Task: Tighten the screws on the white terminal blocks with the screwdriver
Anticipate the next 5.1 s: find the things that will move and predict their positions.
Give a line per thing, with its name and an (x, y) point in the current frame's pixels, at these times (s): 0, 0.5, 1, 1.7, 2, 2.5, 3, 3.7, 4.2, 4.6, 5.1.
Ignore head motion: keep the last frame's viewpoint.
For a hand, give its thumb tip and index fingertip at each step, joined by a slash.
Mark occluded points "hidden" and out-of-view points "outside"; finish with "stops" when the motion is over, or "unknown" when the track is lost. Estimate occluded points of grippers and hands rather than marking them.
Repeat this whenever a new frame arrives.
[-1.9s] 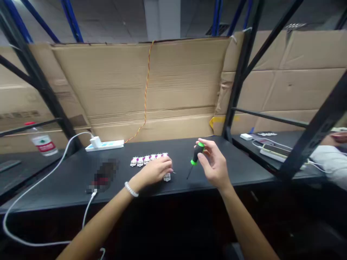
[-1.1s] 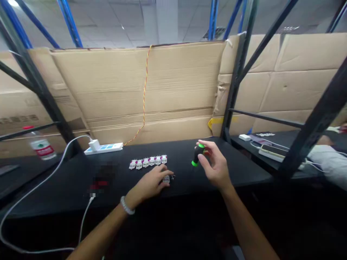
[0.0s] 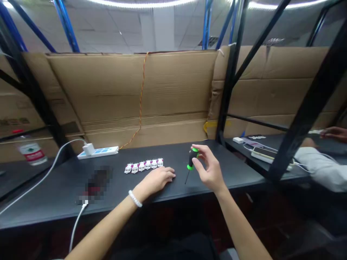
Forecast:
green and black screwdriver: (191, 160) (192, 160) (193, 160) (194, 159) (191, 160) (179, 163) (179, 163) (175, 167) (179, 166) (173, 170) (176, 168)
white terminal block: (160, 162) hidden hidden (162, 170) (165, 184) (167, 187) stops
left hand: (170, 179)/(176, 180) (175, 169)/(179, 170) (175, 166)/(180, 163) (162, 174)/(167, 165) (166, 190)/(171, 177) (170, 193)/(173, 180) stops
right hand: (194, 158)/(192, 148) (195, 158)/(193, 147) (196, 157)/(195, 147) (197, 155)/(198, 143) (193, 154)/(196, 147) (178, 156)/(182, 149) (178, 157)/(183, 149) (173, 164)/(175, 151) (174, 161)/(181, 151) (173, 165)/(173, 155) (174, 162)/(174, 151)

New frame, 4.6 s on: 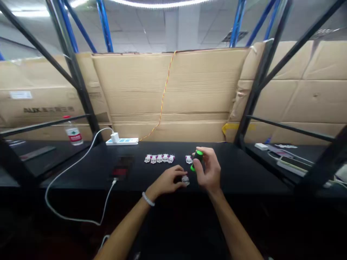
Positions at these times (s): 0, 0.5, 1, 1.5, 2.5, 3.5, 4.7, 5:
right hand: (196, 159)/(196, 150) (197, 157)/(197, 147) (199, 153)/(200, 142) (199, 155)/(197, 145) (199, 155)/(200, 145) stops

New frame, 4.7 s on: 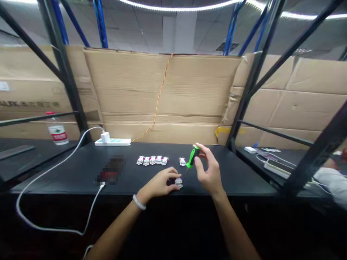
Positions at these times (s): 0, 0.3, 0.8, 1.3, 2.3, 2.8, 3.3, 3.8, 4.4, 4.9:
green and black screwdriver: (191, 160) (191, 160) (192, 160) (193, 162) (192, 160) (194, 160) (198, 160) (202, 159) (209, 158) (210, 158)
white terminal block: (178, 183) (178, 183) (178, 183) (178, 183) (178, 183) (179, 183) (177, 181) (176, 179) (176, 177) (174, 176)
left hand: (181, 189)/(184, 178) (181, 189)/(184, 178) (181, 190)/(184, 178) (181, 189)/(184, 178) (181, 189)/(184, 178) (180, 188)/(185, 180) (180, 185)/(181, 188) (179, 182)/(178, 186) (177, 180)/(177, 182) (181, 174)/(180, 178)
right hand: (196, 157)/(195, 146) (196, 157)/(195, 146) (194, 158)/(194, 145) (192, 158)/(195, 146) (198, 157)/(196, 142) (197, 156)/(198, 141) (202, 156)/(204, 140) (205, 155)/(207, 140) (211, 154)/(212, 140) (212, 153)/(214, 140)

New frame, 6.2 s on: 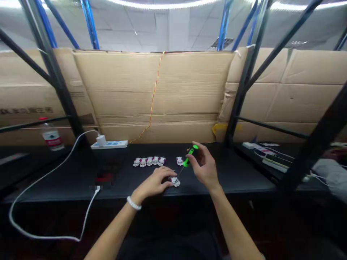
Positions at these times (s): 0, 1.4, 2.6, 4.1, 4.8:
green and black screwdriver: (188, 159) (183, 163) (183, 164) (182, 163) (184, 162)
right hand: (187, 155)/(191, 144) (184, 161)/(185, 150) (182, 160)/(184, 151) (188, 159)/(186, 144) (190, 158)/(188, 142)

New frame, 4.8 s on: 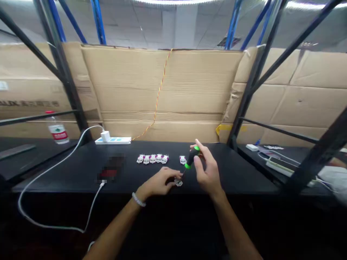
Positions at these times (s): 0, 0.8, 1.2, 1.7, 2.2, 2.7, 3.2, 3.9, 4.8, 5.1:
left hand: (175, 185)/(182, 179) (176, 184)/(182, 179) (175, 185)/(182, 180) (175, 184)/(182, 181) (176, 184)/(181, 180) (175, 184)/(182, 180) (176, 185)/(182, 180) (175, 185)/(182, 180) (181, 185)/(181, 185) (180, 184)/(180, 186)
right hand: (196, 156)/(194, 141) (198, 156)/(194, 141) (196, 156)/(192, 141) (189, 157)/(192, 143) (190, 157)/(192, 143) (191, 159)/(192, 140) (192, 156)/(194, 144) (190, 160)/(194, 148) (195, 157)/(194, 141) (197, 157)/(196, 141)

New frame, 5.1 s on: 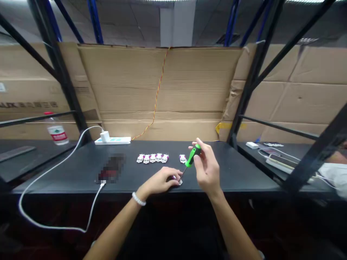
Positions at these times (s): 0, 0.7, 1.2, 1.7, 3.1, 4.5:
green and black screwdriver: (190, 160) (210, 153) (211, 154) (210, 154) (207, 156) (203, 156)
left hand: (181, 183)/(180, 185) (182, 177)/(182, 180) (178, 171)/(181, 174) (176, 182)/(181, 176) (173, 179)/(181, 173) (177, 180)/(184, 176)
right hand: (197, 156)/(195, 140) (218, 150)/(221, 135) (217, 150)/(219, 135) (216, 151)/(216, 136) (211, 151)/(209, 138) (206, 152)/(204, 141)

